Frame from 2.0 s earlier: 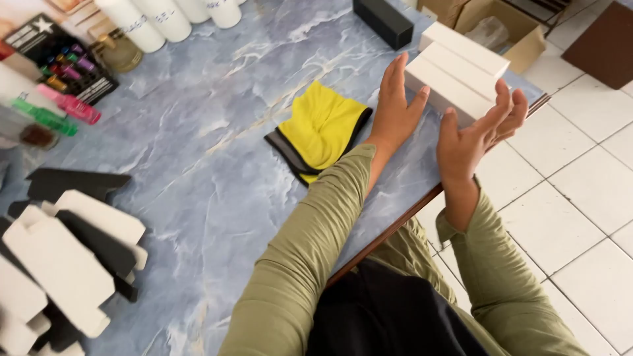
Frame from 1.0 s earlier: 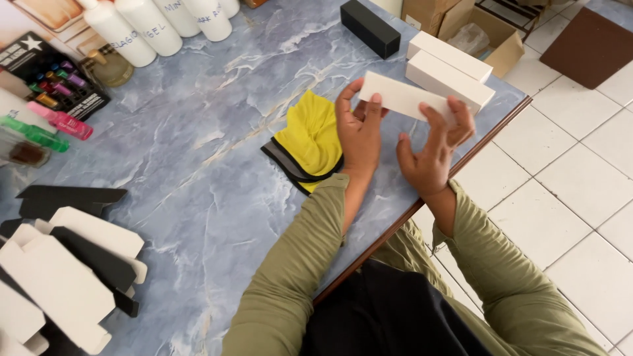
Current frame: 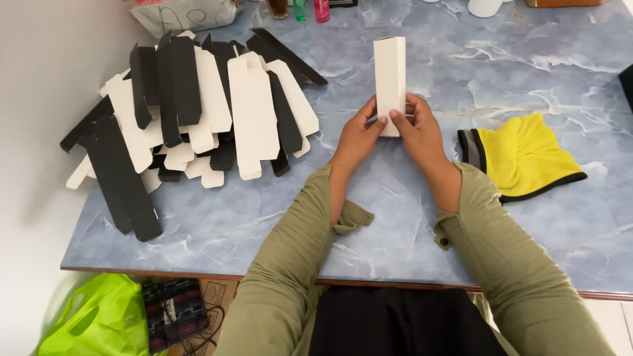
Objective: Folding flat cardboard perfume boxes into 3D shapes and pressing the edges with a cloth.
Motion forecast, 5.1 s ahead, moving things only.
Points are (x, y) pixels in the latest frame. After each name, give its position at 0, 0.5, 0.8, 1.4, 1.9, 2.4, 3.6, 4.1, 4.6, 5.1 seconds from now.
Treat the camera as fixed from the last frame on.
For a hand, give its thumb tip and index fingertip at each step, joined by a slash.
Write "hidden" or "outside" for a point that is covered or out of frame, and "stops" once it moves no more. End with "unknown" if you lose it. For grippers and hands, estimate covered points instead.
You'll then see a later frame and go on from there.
white folded perfume box: (391, 85) (400, 85) (400, 85) (399, 87) (417, 99) (405, 89) (395, 84) (395, 83) (398, 81) (401, 83)
left hand: (389, 114)/(382, 89) (389, 119)/(386, 91) (390, 119)/(383, 94) (394, 123)/(386, 94) (397, 137)/(398, 100) (394, 125)/(384, 94) (382, 116)/(382, 96) (381, 115)/(381, 96) (383, 113)/(383, 93) (390, 114)/(389, 93)
right hand: (392, 111)/(401, 96) (406, 106)/(405, 97) (409, 105)/(406, 96) (400, 112)/(410, 91) (425, 102)/(433, 79) (395, 114)/(404, 94) (387, 122)/(400, 100) (387, 119)/(400, 100) (391, 116)/(401, 100) (399, 108)/(401, 100)

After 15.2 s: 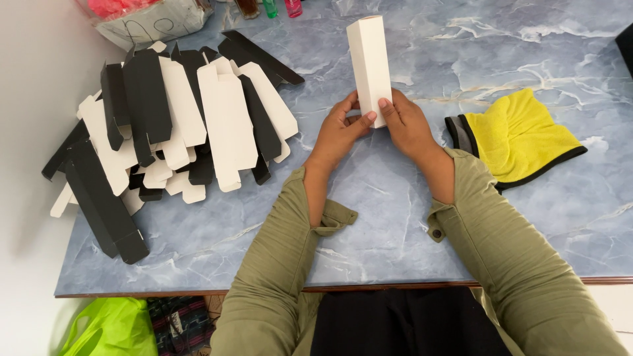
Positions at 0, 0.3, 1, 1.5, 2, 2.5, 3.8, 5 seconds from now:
white folded perfume box: (371, 70) (370, 69) (392, 83) (391, 86) (391, 88) (389, 86) (396, 84) (387, 72)
left hand: (381, 113)/(365, 89) (376, 113)/(356, 81) (363, 115)/(365, 79) (363, 120)/(365, 83) (362, 121)/(365, 85) (358, 118)/(359, 83) (369, 121)/(364, 90) (380, 122)/(370, 89)
right hand: (382, 95)/(376, 91) (381, 95)/(382, 83) (382, 102)/(396, 78) (404, 98)/(413, 67) (406, 98)/(416, 67) (410, 94)/(427, 60) (415, 87)/(437, 52) (367, 108)/(387, 84)

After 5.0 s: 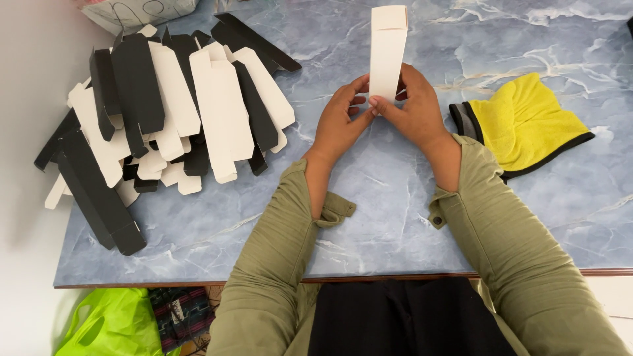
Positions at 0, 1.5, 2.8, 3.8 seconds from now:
white folded perfume box: (387, 57) (381, 59) (396, 71) (394, 73)
left hand: (380, 110)/(369, 75) (378, 108)/(374, 78) (357, 91)/(354, 62) (351, 87)/(370, 86)
right hand: (366, 95)/(387, 70) (372, 98)/(381, 77) (422, 79)/(429, 36) (425, 85)/(419, 49)

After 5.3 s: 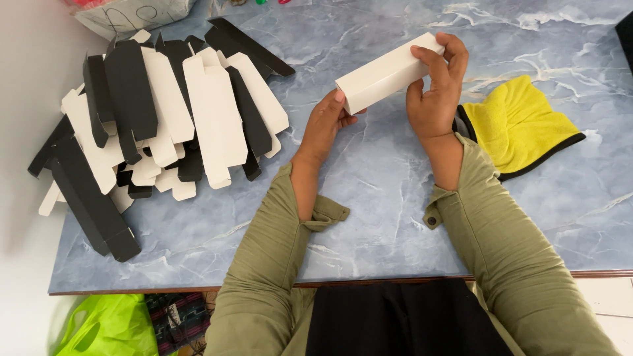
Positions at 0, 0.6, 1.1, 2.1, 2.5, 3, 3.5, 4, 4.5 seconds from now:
white folded perfume box: (389, 74) (393, 74) (392, 77) (382, 77) (394, 77) (367, 89) (353, 85) (338, 88) (346, 89)
left hand: (340, 92)/(358, 86) (348, 111)/(352, 76) (355, 112)/(354, 79) (349, 97)/(330, 66) (363, 119)/(358, 81) (338, 105)/(341, 70) (354, 104)/(348, 73) (356, 102)/(362, 79) (361, 108)/(364, 79)
right hand: (425, 81)/(414, 51) (421, 76)/(432, 41) (425, 85)/(433, 44) (409, 76)/(427, 47) (414, 75)/(443, 39) (382, 86)/(392, 71) (375, 103)/(389, 62) (361, 114)/(368, 79) (367, 100)/(380, 86)

